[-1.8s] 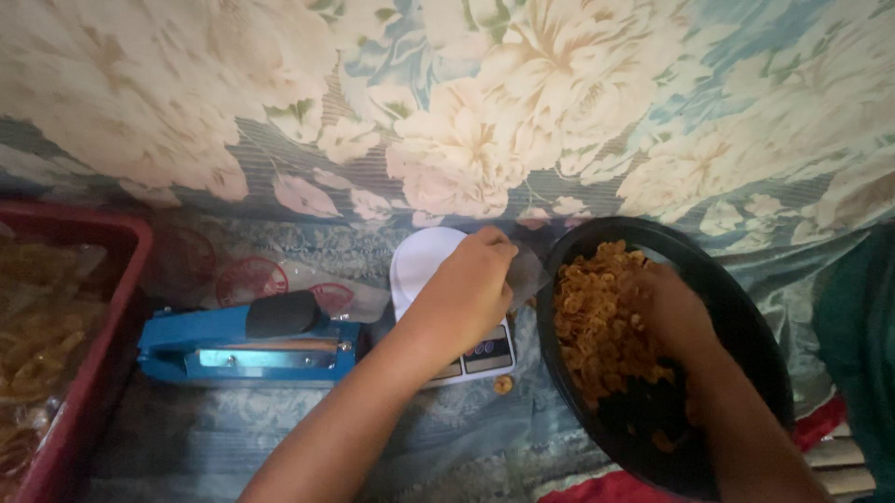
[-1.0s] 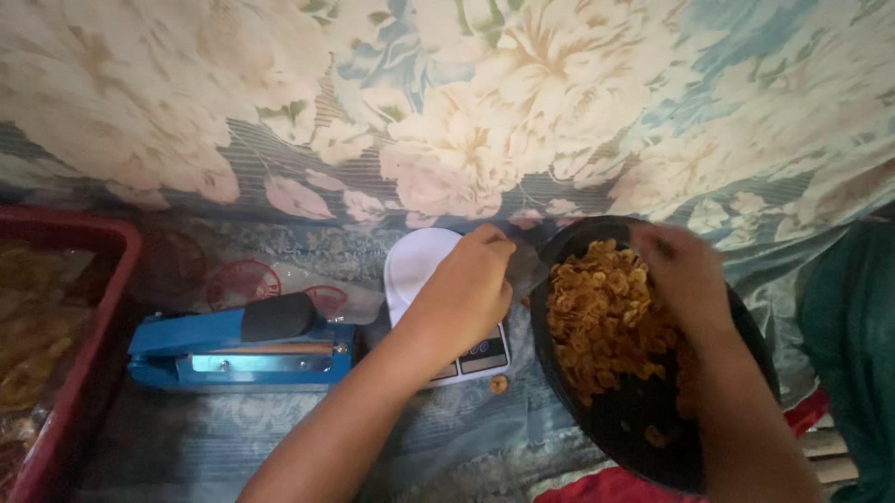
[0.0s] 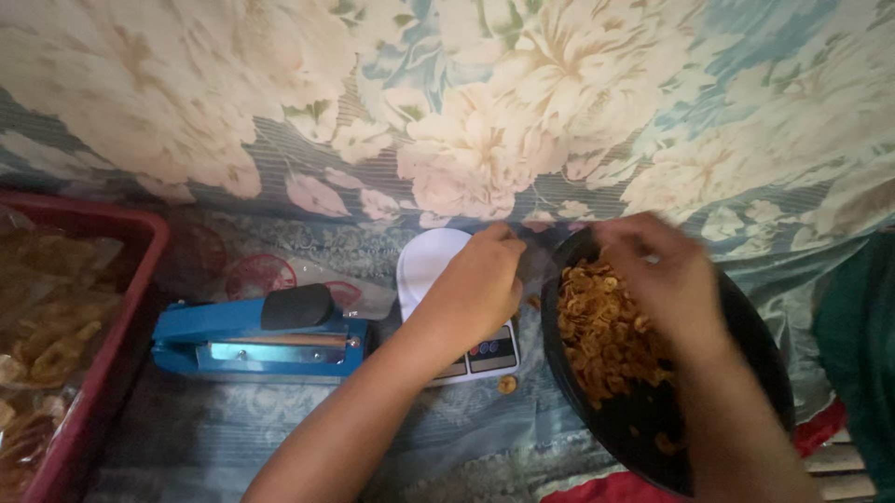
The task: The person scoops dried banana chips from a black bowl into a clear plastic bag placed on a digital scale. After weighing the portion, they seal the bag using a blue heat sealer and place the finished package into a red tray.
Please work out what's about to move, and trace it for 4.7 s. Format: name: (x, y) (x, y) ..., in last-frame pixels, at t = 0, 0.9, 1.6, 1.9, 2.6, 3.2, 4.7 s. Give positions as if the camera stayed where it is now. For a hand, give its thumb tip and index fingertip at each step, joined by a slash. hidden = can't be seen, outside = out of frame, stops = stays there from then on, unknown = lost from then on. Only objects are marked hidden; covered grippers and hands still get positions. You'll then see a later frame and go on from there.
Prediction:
dried banana chip: hidden hidden hidden hidden hidden (604, 259) (559, 267)
left hand: (509, 280)/(521, 262) (521, 285)/(529, 258) (514, 286)/(521, 256) (515, 284)/(521, 259) (514, 286)/(525, 256) (518, 289)/(525, 260) (525, 295)/(528, 269)
right hand: (607, 241)/(607, 228) (619, 256)/(624, 246) (618, 316)/(626, 309) (636, 298)/(637, 295) (617, 256)/(619, 246) (618, 257)/(612, 250) (574, 273)/(569, 252)

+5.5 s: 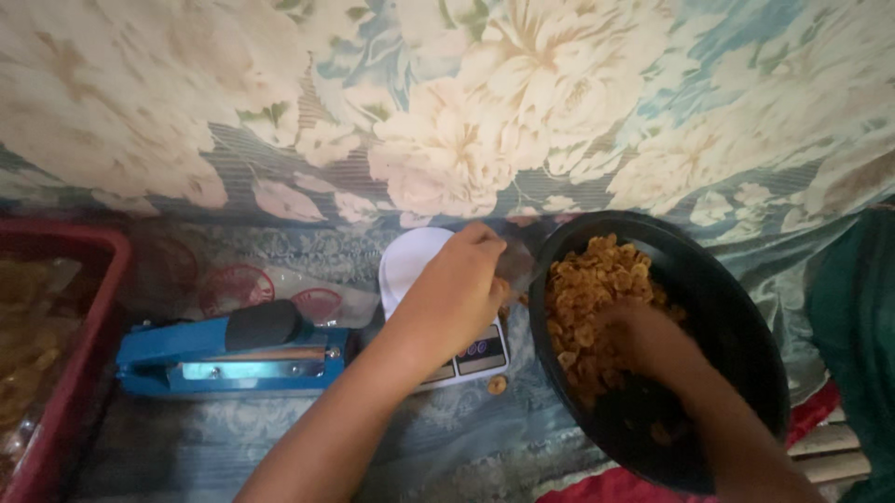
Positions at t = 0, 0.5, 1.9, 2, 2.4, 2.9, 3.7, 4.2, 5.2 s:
left hand: (500, 283)/(505, 248) (504, 286)/(511, 250) (499, 285)/(506, 252) (500, 285)/(510, 254) (509, 292)/(515, 261) (510, 294)/(513, 268) (500, 288)/(511, 263) (499, 289)/(514, 264) (503, 290)/(510, 271)
right hand: (611, 339)/(598, 321) (597, 339)/(590, 319) (615, 276)/(612, 260) (616, 319)/(616, 305) (622, 330)/(621, 322) (570, 277)/(555, 245) (617, 296)/(615, 289) (587, 292)/(580, 283) (609, 283)/(605, 275)

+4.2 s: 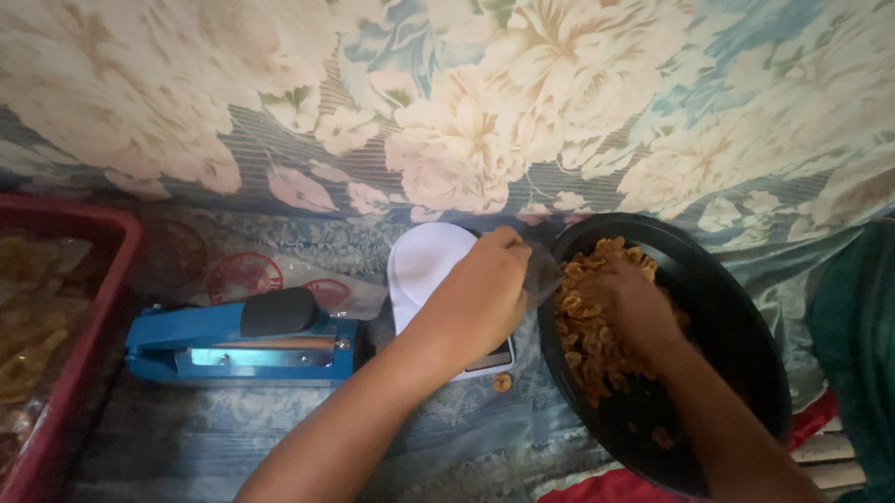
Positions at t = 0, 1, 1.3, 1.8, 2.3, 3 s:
clear plastic bag: (540, 272) (538, 277) (538, 277) (522, 252) (528, 258) (536, 263)
dried banana chip: hidden (615, 284) (567, 256) hidden hidden hidden
left hand: (514, 290)/(529, 264) (517, 290)/(525, 272) (519, 296)/(525, 271) (508, 278)/(506, 238) (512, 282)/(517, 244) (530, 289)/(528, 261)
right hand: (595, 294)/(588, 286) (618, 286)/(614, 278) (583, 268)/(583, 248) (609, 341)/(602, 320) (617, 312)/(612, 302) (581, 352)/(572, 333)

